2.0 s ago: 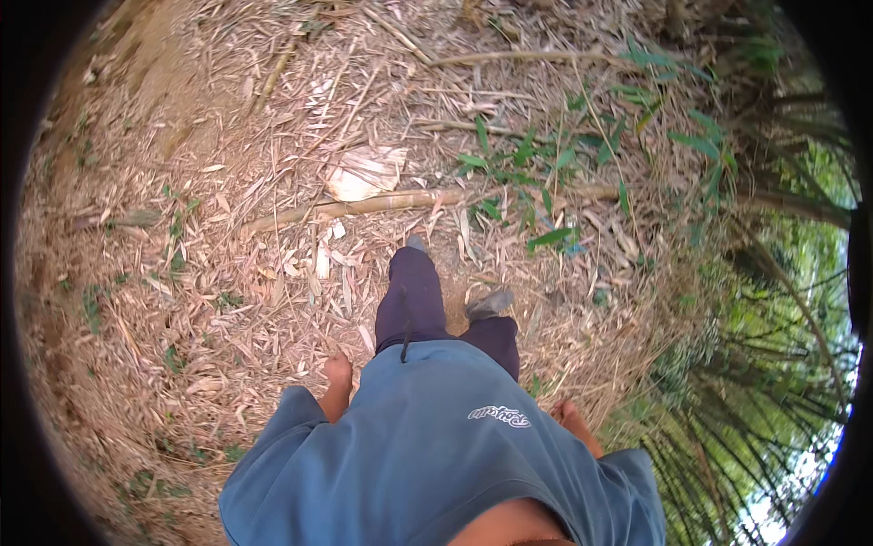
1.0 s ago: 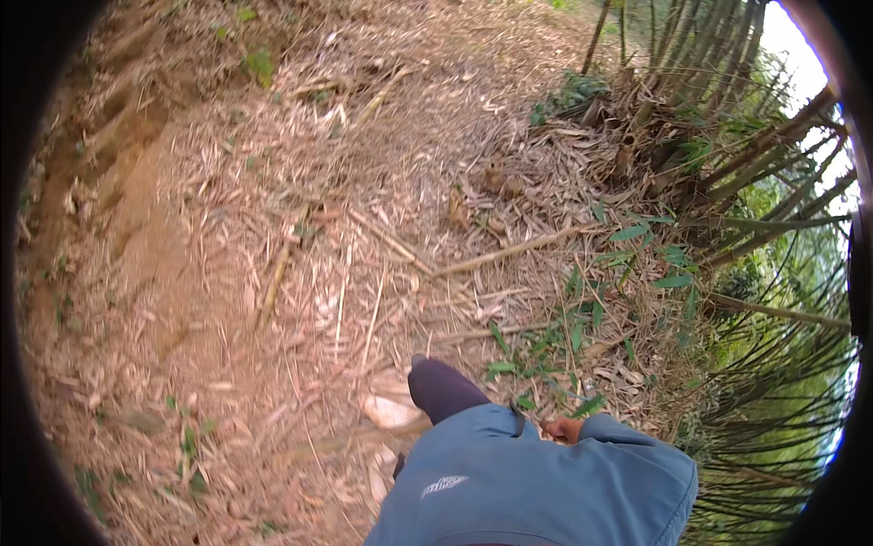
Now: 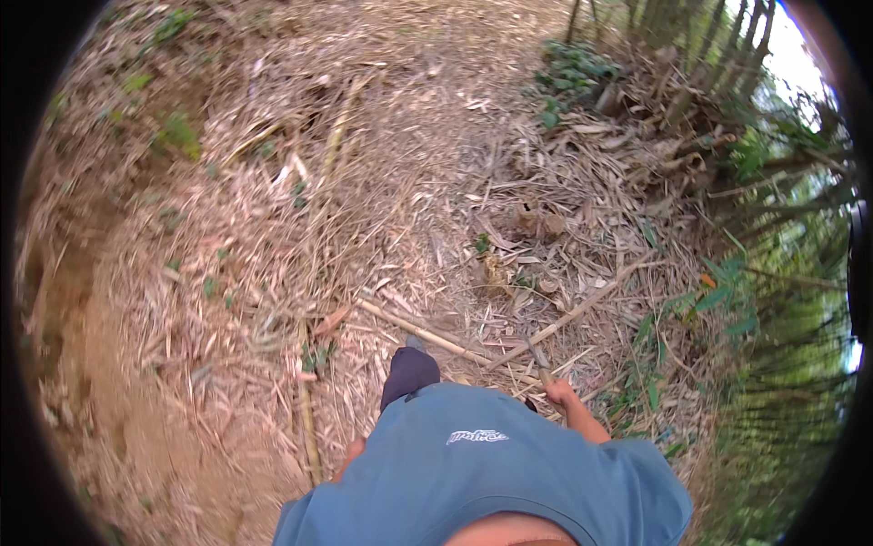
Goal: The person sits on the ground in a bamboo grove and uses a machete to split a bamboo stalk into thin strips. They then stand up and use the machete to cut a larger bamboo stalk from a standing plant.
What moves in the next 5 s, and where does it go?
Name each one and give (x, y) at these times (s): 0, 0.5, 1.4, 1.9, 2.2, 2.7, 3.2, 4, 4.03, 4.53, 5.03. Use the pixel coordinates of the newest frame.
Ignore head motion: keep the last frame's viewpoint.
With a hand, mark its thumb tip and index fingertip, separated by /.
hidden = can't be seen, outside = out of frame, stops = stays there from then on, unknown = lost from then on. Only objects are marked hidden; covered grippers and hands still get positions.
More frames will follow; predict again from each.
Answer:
machete with wooden handle: (540, 359) (532, 274) (510, 155) (500, 126) (494, 111) (486, 91) (467, 85) (437, 76) (438, 76) (446, 67) (444, 70)
left hand: (361, 437)/(366, 438) (332, 248)/(335, 251) (357, 225)/(361, 229) (341, 162)/(344, 162) (346, 135)/(349, 137) (379, 136)/(381, 138) (384, 142)/(387, 144) (339, 116)/(342, 117) (338, 119)/(341, 120) (327, 138)/(330, 141) (319, 131)/(321, 131)
right hand: (538, 390)/(546, 391) (515, 371)/(516, 381) (507, 163)/(512, 169) (470, 145)/(476, 153) (461, 125)/(467, 132) (485, 97)/(489, 100) (478, 90)/(484, 94) (436, 73)/(444, 77) (437, 73)/(446, 76) (437, 60)/(450, 60) (436, 67)/(449, 68)

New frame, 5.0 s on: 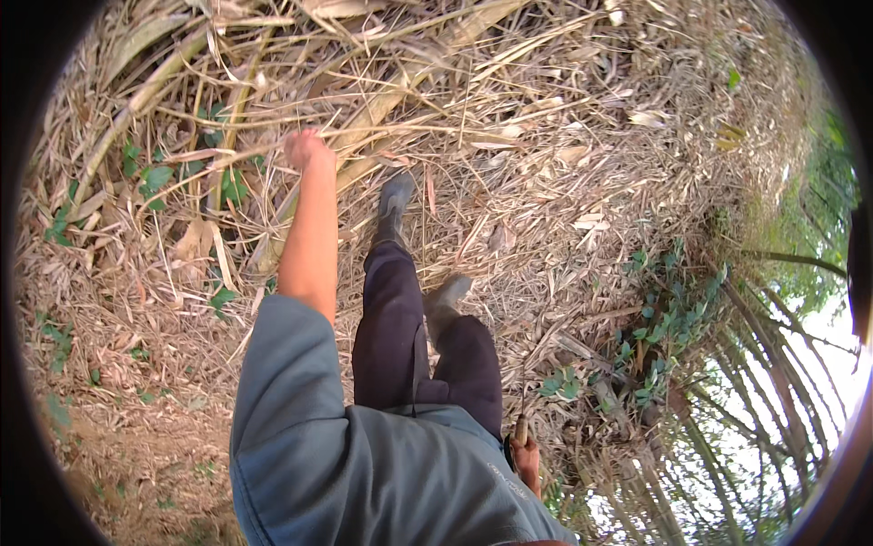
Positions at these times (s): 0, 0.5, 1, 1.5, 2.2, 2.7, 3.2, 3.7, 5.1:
machete with wooden handle: (521, 423) (571, 402) (630, 371) (705, 449) (700, 482) (724, 493) (712, 478) (707, 434) (617, 389)
thin dry bamboo stick: (334, 132) (137, 35) hidden (721, 387) (689, 413) (720, 476) outside outside (778, 436)
right hand: (509, 439)/(518, 439) (498, 400)/(505, 398) (603, 376)/(606, 367) (662, 440)/(668, 440) (697, 466)/(695, 465) (699, 493)/(704, 487) (669, 479)/(676, 477) (644, 450)/(648, 447) (593, 402)/(590, 398)

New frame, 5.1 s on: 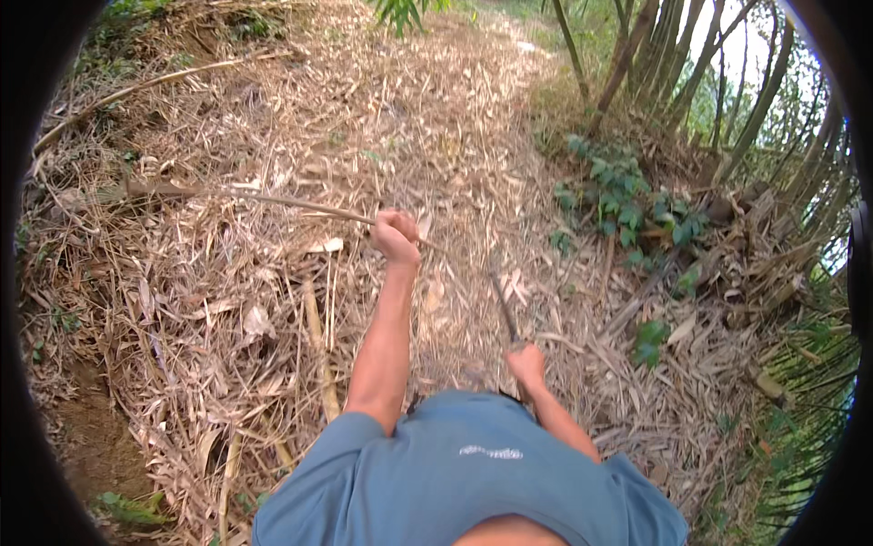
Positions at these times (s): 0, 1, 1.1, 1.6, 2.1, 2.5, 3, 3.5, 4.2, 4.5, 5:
machete with wooden handle: (506, 314) (521, 273) (526, 266) (523, 256) (530, 250) (586, 256) (618, 283) (648, 277) (647, 338) (638, 314) (648, 294)
thin dry bamboo stick: (334, 212) (333, 229) (337, 229) (342, 223) (370, 235) (468, 300) (522, 316) (568, 321) (508, 244) (538, 220) (606, 168)
left hand: (391, 201)/(392, 218) (327, 213)/(347, 224) (335, 208)/(351, 222) (353, 200)/(368, 224) (385, 214)/(394, 237) (439, 282)/(439, 294) (514, 311)/(515, 322) (568, 319)/(559, 325) (511, 243)/(503, 248) (538, 218)/(532, 222) (605, 167)/(599, 168)
right hand: (510, 341)/(517, 342) (516, 331)/(522, 337) (517, 324)/(523, 330) (519, 315)/(524, 323) (522, 312)/(528, 320) (548, 303)/(552, 308) (590, 315)/(594, 318) (626, 318)/(626, 324) (625, 351)/(622, 360) (624, 319)/(619, 327) (633, 297)/(629, 306)

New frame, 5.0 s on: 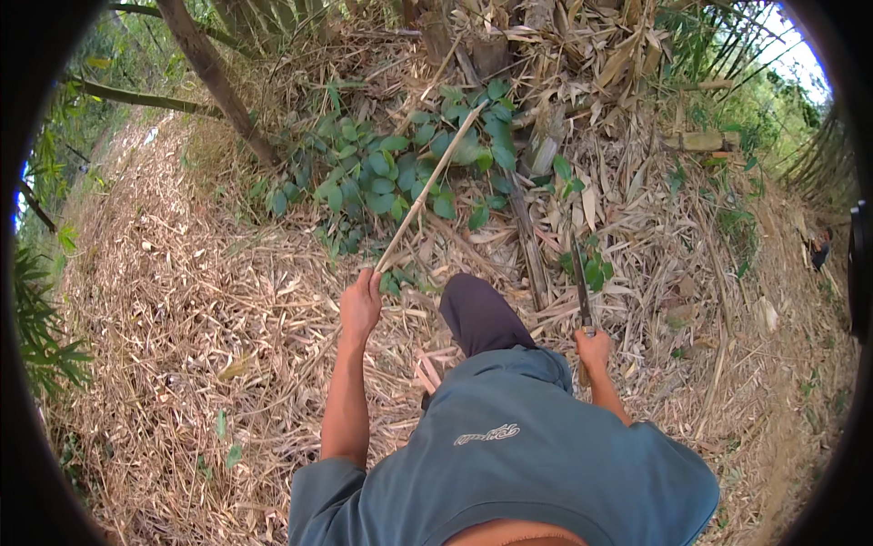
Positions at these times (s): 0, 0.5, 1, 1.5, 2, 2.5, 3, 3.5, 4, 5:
machete with wooden handle: (582, 298) (547, 94) (512, 177) (532, 163) (503, 81) (500, 71) (445, 41) (399, 94) (312, 160) (201, 223)
thin dry bamboo stick: (378, 269) (357, 126) (347, 77) (354, 40) (322, 84) (344, 92) (227, 136) (187, 211) (259, 366) (189, 330)
left hand: (377, 275)/(371, 282) (355, 128)/(350, 138) (348, 78)/(344, 88) (354, 42)/(350, 49) (322, 83)/(320, 93) (343, 92)/(340, 101) (232, 129)/(230, 140) (189, 214)/(189, 221) (258, 364)/(264, 369) (189, 333)/(194, 339)
right hand: (579, 330)/(583, 336) (542, 129)/(543, 140) (503, 177)/(509, 191) (513, 189)/(518, 198) (489, 113)/(489, 115) (487, 107)/(487, 106) (440, 85)/(440, 84) (388, 144)/(389, 140) (314, 208)/(317, 207) (213, 225)/(216, 220)

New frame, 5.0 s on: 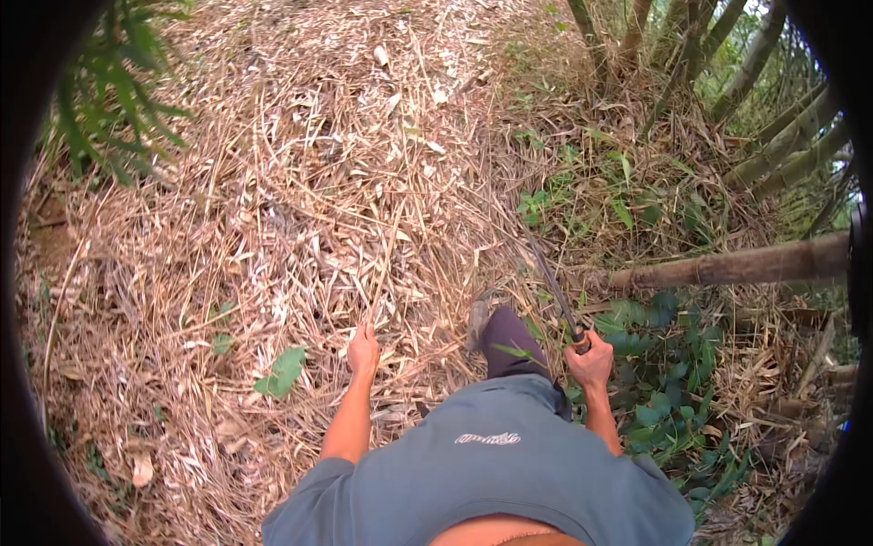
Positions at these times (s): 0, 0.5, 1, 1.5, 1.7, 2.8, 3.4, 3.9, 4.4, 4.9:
machete with wooden handle: (555, 291) (584, 105) (526, 25) (509, 10) outside outside outside outside outside outside
thin dry bamboo stick: (371, 317) (358, 229) (360, 76) outside outside outside outside outside stops
left hand: (369, 326)/(367, 331) (359, 231)/(358, 235) (360, 78)/(359, 86) outside outside outside outside outside stops
right hand: (572, 344)/(581, 340) (569, 150)/(572, 155) (514, 46)/(512, 52) (500, 22)/(498, 26) outside/(497, 5) outside outside outside outside outside

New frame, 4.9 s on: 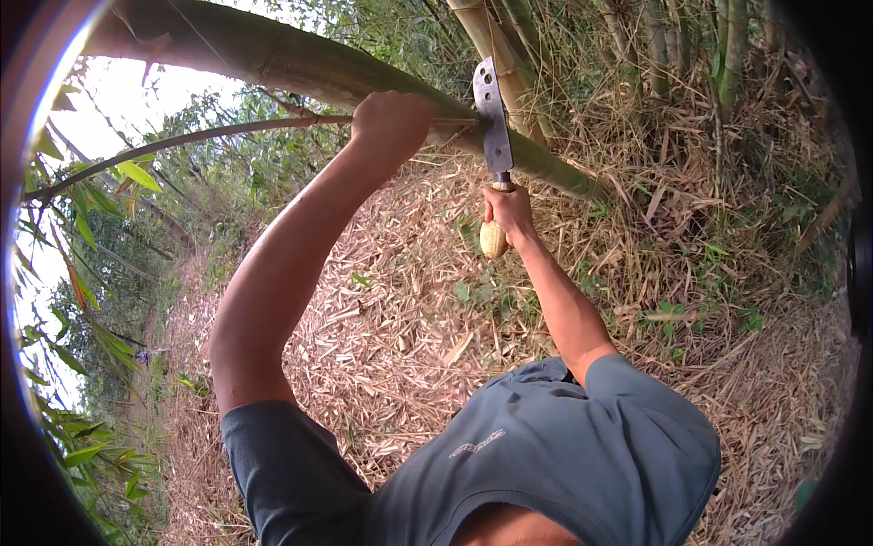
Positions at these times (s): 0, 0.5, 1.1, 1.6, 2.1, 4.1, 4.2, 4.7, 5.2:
machete with wooden handle: (494, 139) (541, 147) (556, 176) (635, 155) (646, 164) (528, 128) (527, 128) (517, 122) (498, 124)
thin dry bamboo stick: (307, 121) (336, 223) (441, 255) (461, 295) (453, 294) (303, 227) (302, 226) (294, 210) (292, 206)
left hand: (419, 125)/(407, 127) (396, 181)/(382, 204) (453, 243)/(457, 266) (474, 286)/(477, 298) (474, 290)/(469, 288) (368, 179)/(382, 158) (367, 178)/(380, 156) (379, 165)/(381, 150) (375, 165)/(379, 147)
right hand: (487, 191)/(489, 204) (518, 209)/(520, 214) (515, 195)/(520, 194) (583, 179)/(585, 177) (601, 180)/(601, 181) (519, 184)/(528, 190) (518, 183)/(526, 189) (497, 169)/(504, 174) (490, 170)/(496, 172)

